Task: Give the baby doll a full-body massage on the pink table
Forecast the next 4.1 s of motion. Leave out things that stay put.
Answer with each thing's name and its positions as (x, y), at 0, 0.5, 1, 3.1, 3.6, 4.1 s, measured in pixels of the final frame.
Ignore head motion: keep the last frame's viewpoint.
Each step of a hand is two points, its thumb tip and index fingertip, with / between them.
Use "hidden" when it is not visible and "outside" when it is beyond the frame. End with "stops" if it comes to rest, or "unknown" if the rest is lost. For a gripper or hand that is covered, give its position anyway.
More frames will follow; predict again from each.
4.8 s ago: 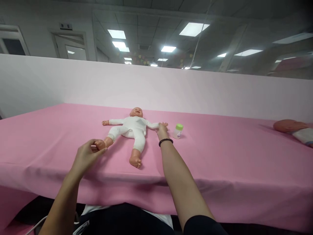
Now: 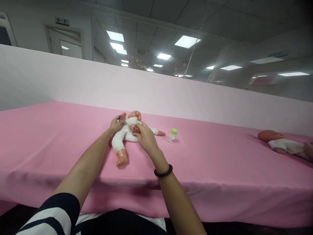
left hand: (125, 121)/(124, 117) (123, 118)/(121, 114) (115, 116)/(114, 116) (126, 120)/(126, 116) (126, 120)/(126, 116) (109, 119)/(106, 119)
right hand: (136, 133)/(132, 128) (137, 136)/(132, 132) (148, 159)/(142, 153) (142, 138)/(139, 134) (141, 136)/(139, 132) (148, 160)/(147, 155)

